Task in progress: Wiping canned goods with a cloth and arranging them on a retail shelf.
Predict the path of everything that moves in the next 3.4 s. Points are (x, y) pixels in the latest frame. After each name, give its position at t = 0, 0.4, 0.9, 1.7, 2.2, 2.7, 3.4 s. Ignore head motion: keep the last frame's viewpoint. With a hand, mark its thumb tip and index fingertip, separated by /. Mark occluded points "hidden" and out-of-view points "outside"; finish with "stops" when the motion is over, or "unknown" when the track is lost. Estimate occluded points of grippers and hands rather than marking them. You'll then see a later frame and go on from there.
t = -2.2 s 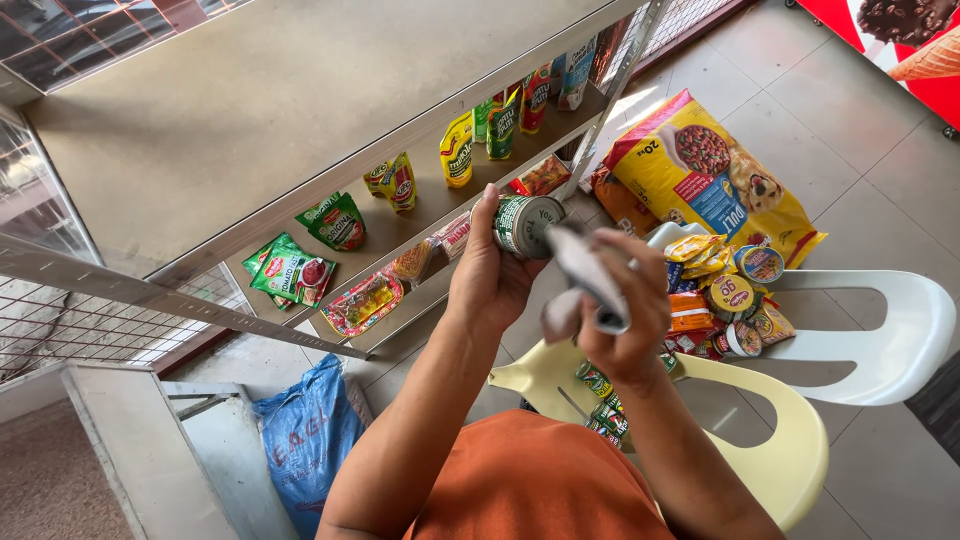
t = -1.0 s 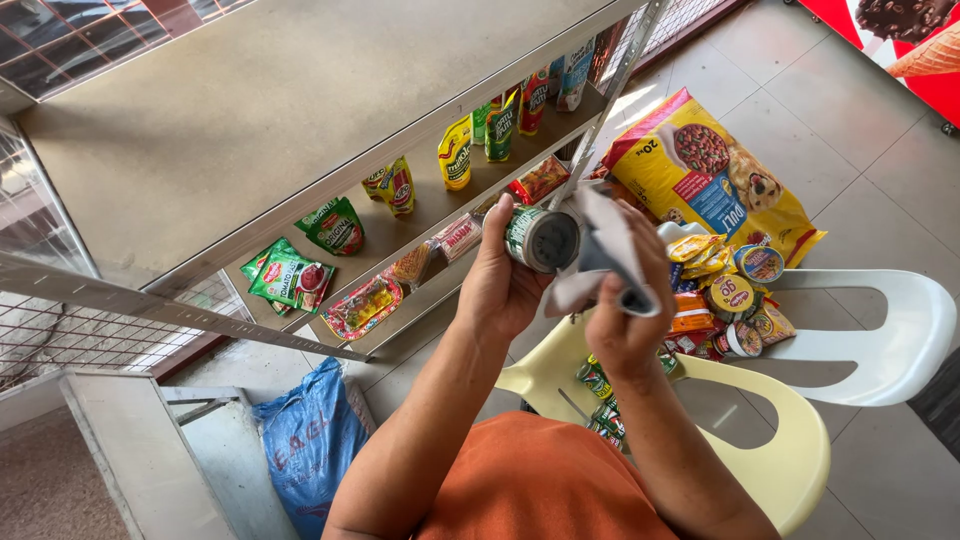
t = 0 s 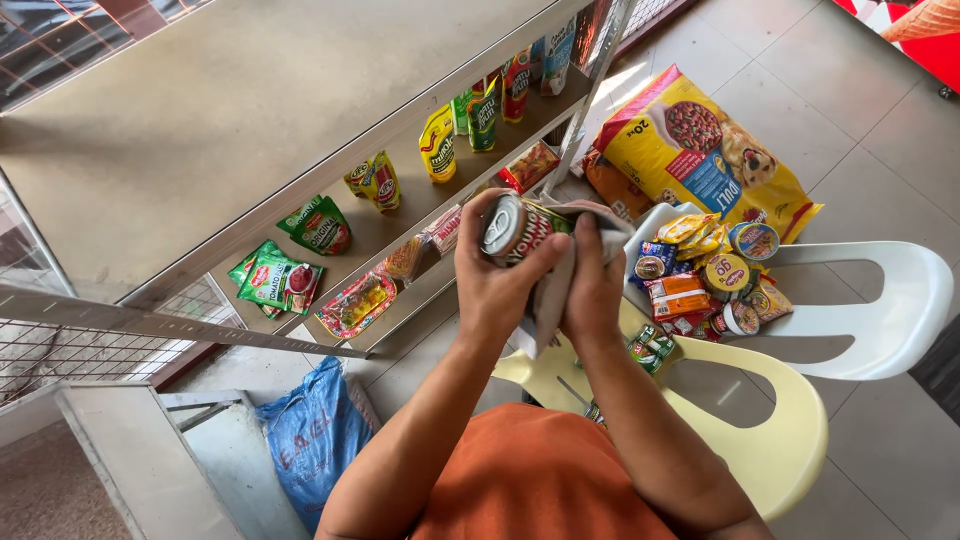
gray and white cloth: (567, 270) (547, 327) (605, 221) (609, 263) (535, 294) (639, 260) (681, 302)
Young's Town sardine can: (523, 231) (535, 243) (513, 254) (524, 245) (506, 231) (551, 220) (593, 222)
left hand: (558, 240)/(511, 196) (572, 268)/(521, 192) (472, 207)/(522, 212) (480, 198)/(534, 204) (447, 197)/(512, 201) (505, 182)/(553, 186) (549, 178)/(588, 191)
right hand: (584, 218)/(573, 204) (564, 238)/(539, 234) (661, 216)/(620, 202) (678, 258)/(642, 236) (555, 315)/(524, 282) (726, 272)/(685, 230) (710, 309)/(669, 272)

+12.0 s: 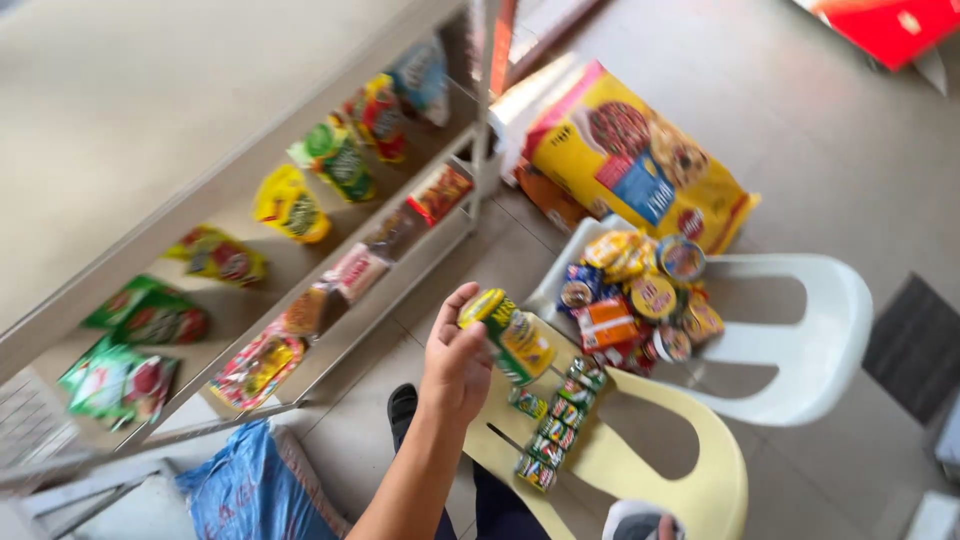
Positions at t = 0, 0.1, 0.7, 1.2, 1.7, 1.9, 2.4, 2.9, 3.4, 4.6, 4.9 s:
gray and white cloth: hidden (656, 529) (634, 477) (545, 509) (557, 492) (603, 465) (629, 437) (614, 444) (597, 432) (606, 429) (598, 442)
green and yellow Mega can: (509, 336) (482, 360) (582, 463) (540, 467) (545, 481) (575, 495) (606, 478) (588, 468) hidden (575, 437) (571, 441)
left hand: (489, 333)/(477, 288) (449, 339)/(474, 306) (534, 392)/(598, 413) (511, 412)/(571, 432) (516, 420)/(572, 430) (540, 422)/(596, 444) (561, 415)/(601, 421) (560, 405)/(614, 411) (551, 387)/(595, 395) (542, 371)/(595, 385) (540, 377)/(592, 392)

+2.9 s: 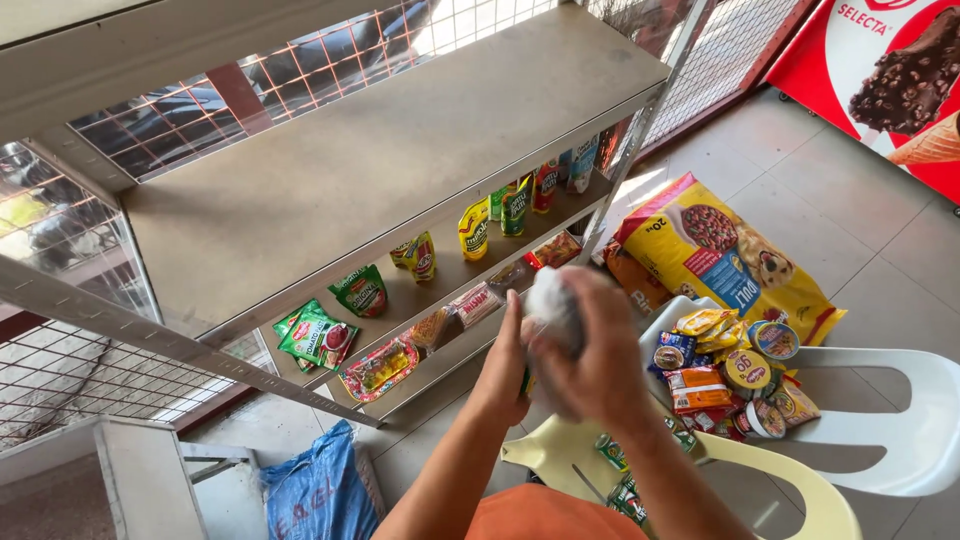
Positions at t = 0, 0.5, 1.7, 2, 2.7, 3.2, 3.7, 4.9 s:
gray and white cloth: (552, 327) (539, 317) (550, 318) (539, 327) (549, 306) (525, 318) (534, 315) (526, 301)
green and yellow Mega can: (534, 360) hidden (523, 330) (519, 334) (519, 333) (510, 330) (514, 330) (505, 302)
left hand: (509, 298)/(566, 309) (502, 281)/(550, 295) (491, 263)/(550, 283) (489, 269)/(546, 289) (482, 271)/(536, 286) (475, 269)/(524, 279) (474, 270)/(506, 274) (467, 252)/(511, 259)
right hand: (533, 322)/(567, 274) (526, 315)/(556, 266) (533, 303)/(554, 267) (515, 318)/(542, 273) (533, 298)/(573, 268) (502, 320)/(524, 270) (509, 319)/(533, 264) (500, 309)/(524, 248)

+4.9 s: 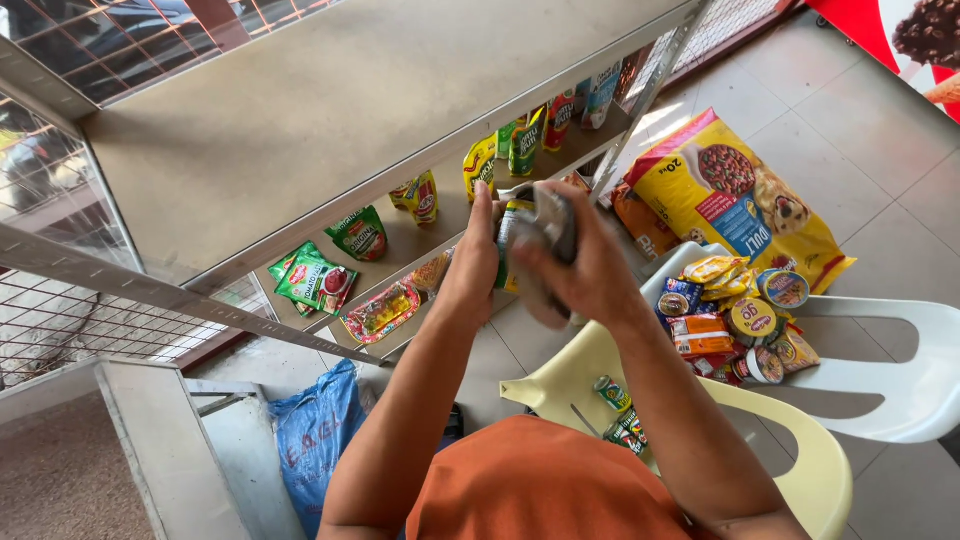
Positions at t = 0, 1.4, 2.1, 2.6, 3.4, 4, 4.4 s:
gray and white cloth: (546, 247) (578, 240) (559, 263) (555, 259) (575, 261) (578, 267) (564, 264)
green and yellow Mega can: (518, 246) (544, 248) (548, 235) (548, 232) (544, 253) (548, 259) (552, 242)
left hand: (477, 189)/(525, 198) (530, 210)/(545, 210) (526, 210)/(540, 214) (528, 205)/(550, 207) (542, 225)/(548, 215) (514, 212)/(542, 215) (534, 227)/(550, 210)
right hand: (516, 257)/(546, 186) (556, 227)/(578, 191) (536, 253)/(576, 189) (523, 270)/(573, 192) (559, 241)/(584, 199) (547, 259)/(576, 211) (532, 289)/(584, 197)

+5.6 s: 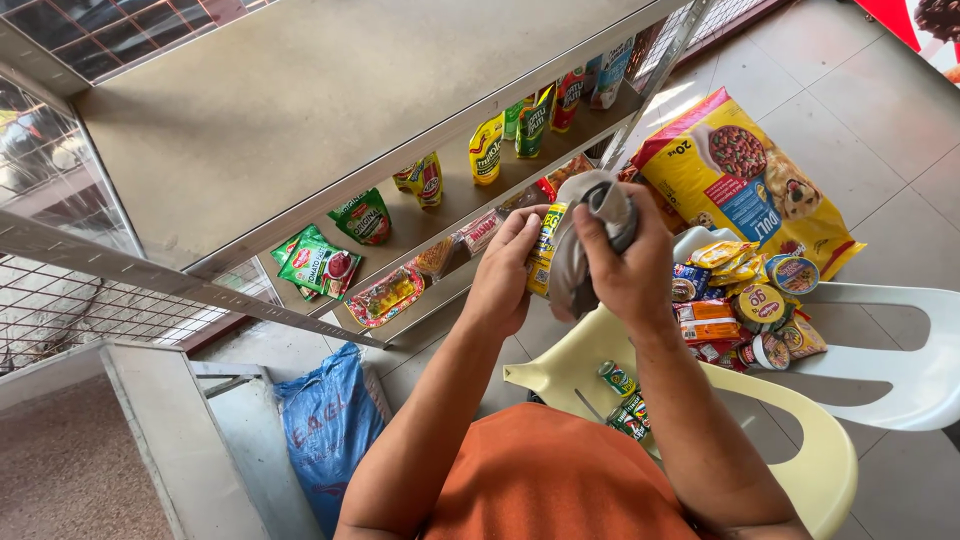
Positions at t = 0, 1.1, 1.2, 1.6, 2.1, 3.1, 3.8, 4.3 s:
gray and white cloth: (588, 240) (563, 250) (563, 250) (564, 251) (579, 236) (581, 234) (575, 260) (583, 239)
green and yellow Mega can: (549, 249) (550, 222) (549, 221) (542, 229) (542, 243) stops
left hand: (528, 213)/(551, 208) (541, 208)/(554, 207) (532, 202)/(558, 204) (512, 195)/(563, 198) (520, 200)/(559, 222) (523, 196)/(547, 217) (539, 208)/(551, 215) (524, 201)/(548, 206)
right hand: (569, 221)/(591, 196) (544, 248)/(581, 178) (532, 268)/(573, 180) (529, 262)/(566, 182) (558, 224)/(581, 187) (566, 212)/(589, 189) (545, 255)/(568, 190) (564, 220)/(587, 185)

